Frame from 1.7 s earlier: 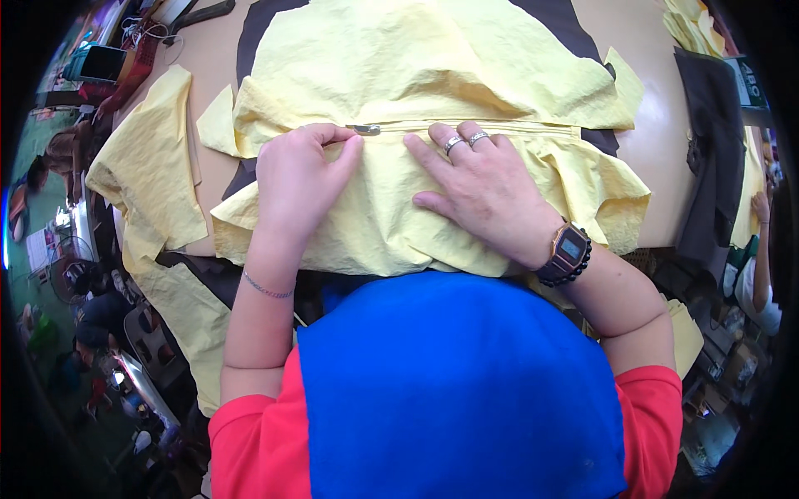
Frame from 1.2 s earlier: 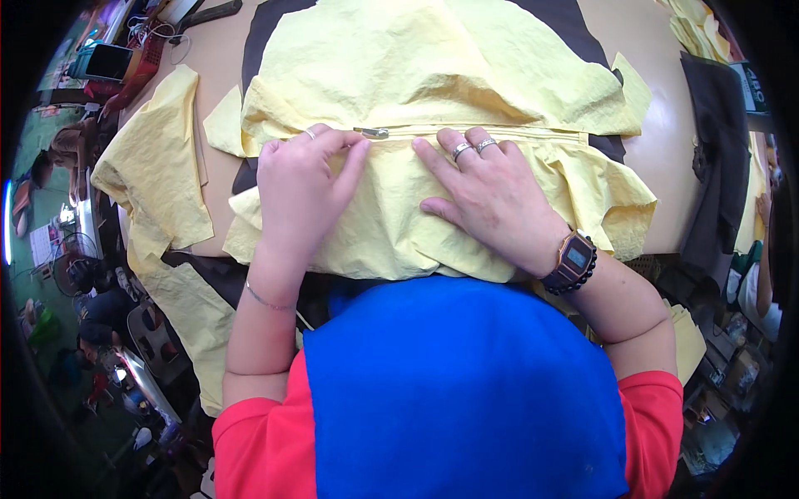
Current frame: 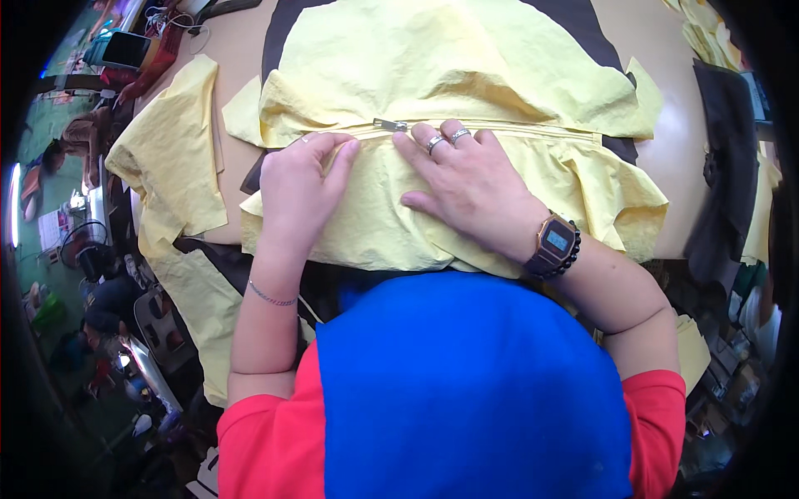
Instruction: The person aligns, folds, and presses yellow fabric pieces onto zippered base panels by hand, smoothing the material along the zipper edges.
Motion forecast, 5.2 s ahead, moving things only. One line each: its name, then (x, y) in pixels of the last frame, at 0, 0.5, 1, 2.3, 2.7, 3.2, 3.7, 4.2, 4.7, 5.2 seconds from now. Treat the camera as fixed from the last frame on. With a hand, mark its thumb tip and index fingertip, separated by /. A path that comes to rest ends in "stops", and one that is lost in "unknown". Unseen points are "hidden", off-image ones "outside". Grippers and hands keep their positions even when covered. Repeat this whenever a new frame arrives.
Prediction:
yellow zippered panel with dark lining: (443, 128) (438, 130) (435, 132) (429, 130) (428, 131) (424, 133) (422, 126) (461, 130) (461, 133) (439, 125)
left hand: (355, 144)/(343, 144) (350, 142)/(340, 141) (337, 149)/(331, 147) (317, 148)/(310, 145) (320, 148)/(314, 144) (309, 149)/(304, 146) (313, 149)/(310, 129) (311, 144)/(313, 125) (305, 140)/(305, 122) (421, 123)/(408, 90)
right hand: (408, 195)/(402, 136) (403, 193)/(393, 136) (400, 195)/(394, 137) (380, 193)/(376, 140) (373, 191)/(361, 137) (374, 192)/(360, 139) (377, 189)/(363, 136) (339, 164)/(347, 142) (520, 140)/(520, 124) (578, 132)/(576, 120)

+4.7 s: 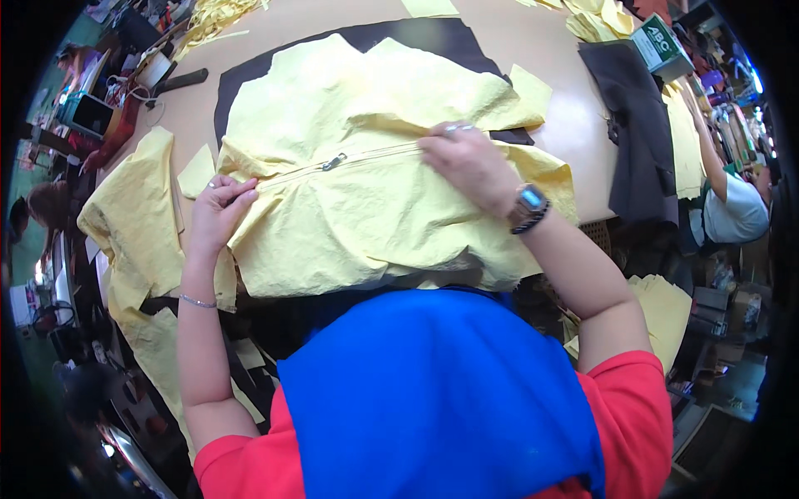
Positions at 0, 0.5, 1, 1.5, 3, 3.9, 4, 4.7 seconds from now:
yellow zippered panel with dark lining: (375, 160) (361, 167) (201, 260) (142, 376) stops
dark fabric panel with yellow zipper: (634, 131) (634, 131) (634, 131) (634, 131) (647, 126) (544, 122) (544, 118) (446, 125)
left hand: (254, 196)/(253, 180) (344, 161)/(331, 137) (103, 283)/(103, 268) (151, 383)/(139, 389) (303, 201)/(278, 162) (304, 202)/(276, 164) (306, 200)/(277, 162) (340, 206)/(359, 180)
right hand: (427, 158)/(424, 145) (478, 140)/(476, 132) (512, 113)/(505, 93) (451, 149)/(446, 136) (617, 128)/(634, 117) (511, 137)/(518, 122) (510, 133)/(517, 123) (411, 200)/(404, 195)

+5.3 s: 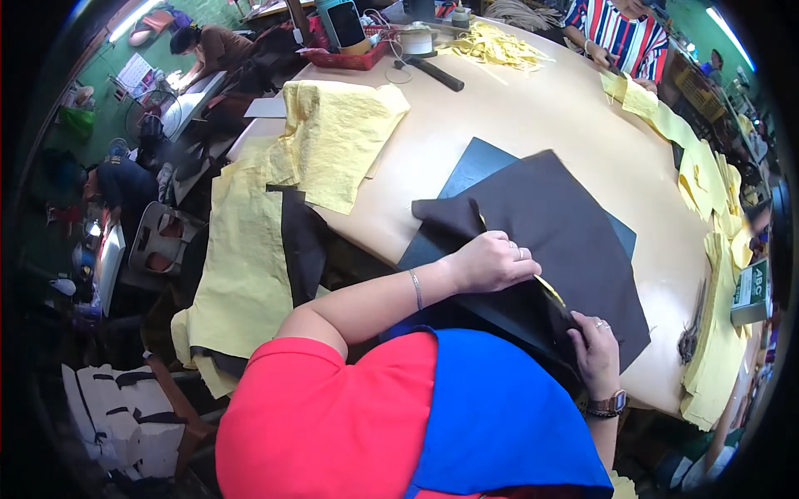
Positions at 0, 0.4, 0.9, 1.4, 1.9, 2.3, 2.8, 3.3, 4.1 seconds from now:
dark fabric panel with yellow zipper: (549, 249) (531, 306) (581, 123) (544, 209) (550, 219) stops
yellow fabric piece: (340, 135) (340, 135) (340, 135) (340, 135) (350, 133) (386, 129) (440, 127) (622, 204) (481, 334)
yellow fabric piece: hidden hidden hidden hidden (304, 150) (334, 147) (336, 131) (338, 118) (338, 118)
left hand: (528, 281)/(529, 274) (474, 245)/(475, 238) (490, 51)/(519, 53) (381, 138)/(368, 112) (391, 121)/(391, 109) (389, 159)/(382, 126) (323, 87)/(324, 89) (574, 92)/(565, 36) (425, 256)/(419, 250)
right hand: (573, 331)/(577, 316) (636, 332)/(636, 321) (688, 197)/(688, 189) (607, 298)/(609, 282) (440, 169)/(438, 161) (405, 149)/(405, 150) (579, 55)/(563, 51) (585, 75)/(586, 81) (549, 330)/(553, 329)

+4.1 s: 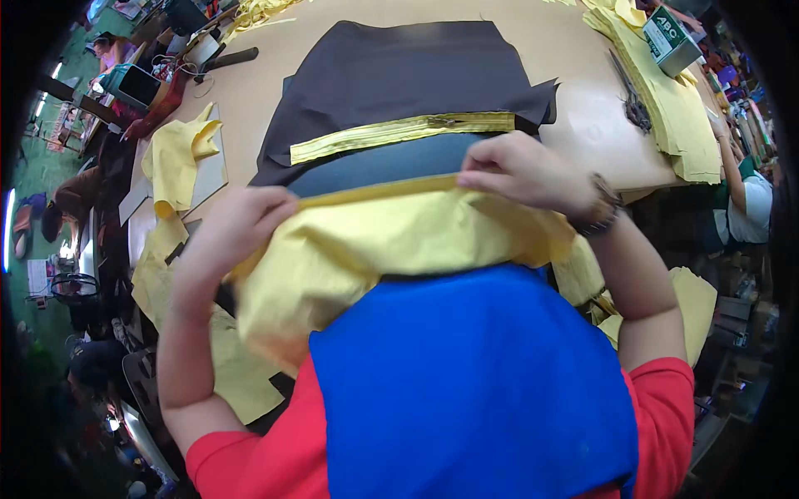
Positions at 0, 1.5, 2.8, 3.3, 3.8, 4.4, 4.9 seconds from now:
yellow fabric piece: (399, 237) (406, 165) (412, 165) (419, 163) (422, 161) (427, 159) (432, 161)
left hand: (292, 209)/(288, 209) (380, 146)/(370, 151) (425, 193)/(408, 149) (439, 207)/(419, 143) (444, 207)/(421, 141) (464, 207)/(441, 138) (467, 210)/(450, 135)
right hand: (464, 182)/(471, 179) (429, 137)/(439, 136) (434, 143)/(447, 140) (455, 133)/(464, 135) (455, 133)/(464, 135) (476, 135)/(489, 135) (484, 131)/(491, 132)

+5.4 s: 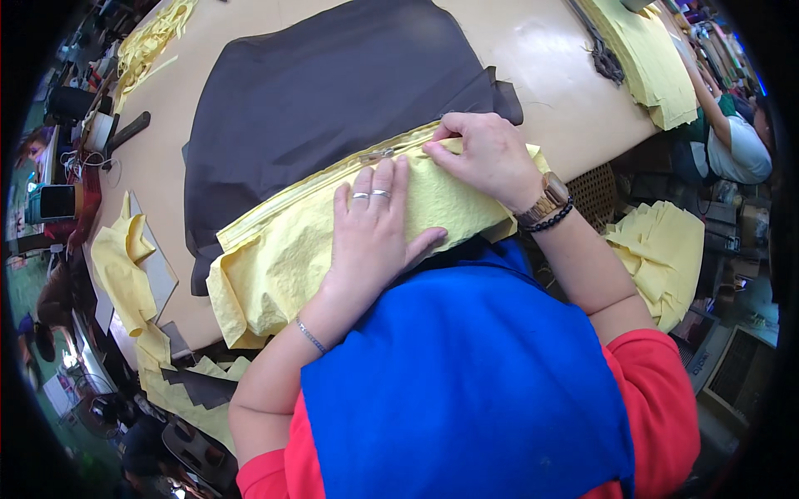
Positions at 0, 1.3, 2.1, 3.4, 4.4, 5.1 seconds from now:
left hand: (444, 231)/(398, 157) (458, 229)/(411, 149) (455, 230)/(411, 147) (455, 224)/(416, 147) (460, 221)/(418, 146) (460, 222)/(433, 138)
right hand: (431, 145)/(441, 140) (459, 142)/(454, 161) (454, 167)/(459, 128) (463, 142)/(463, 137) (461, 138)/(467, 131) (468, 133)/(472, 131)

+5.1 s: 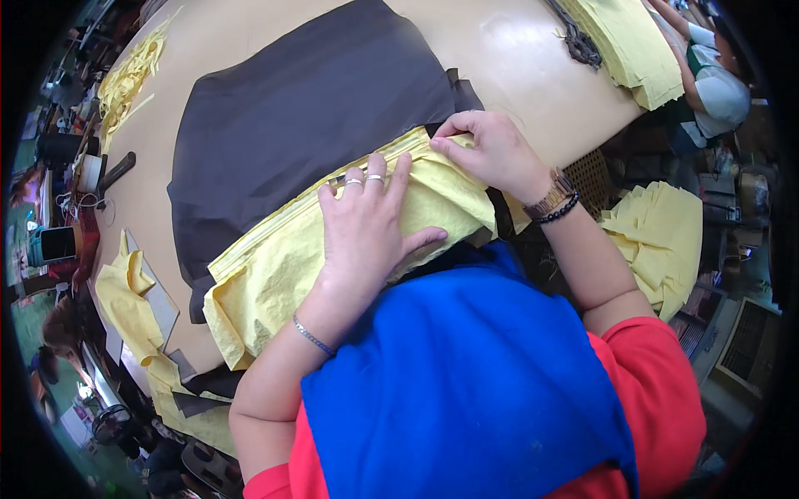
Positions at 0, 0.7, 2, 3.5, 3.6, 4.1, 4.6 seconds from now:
yellow fabric piece: (360, 235) (364, 233) (331, 262) (338, 258) stops
left hand: (439, 234)/(401, 154) (428, 231)/(379, 165) (296, 220)/(287, 218) (283, 241)/(273, 236) (275, 242)/(265, 240) stops
right hand: (437, 144)/(442, 140) (433, 170)/(416, 159) (339, 255)/(320, 215) stops

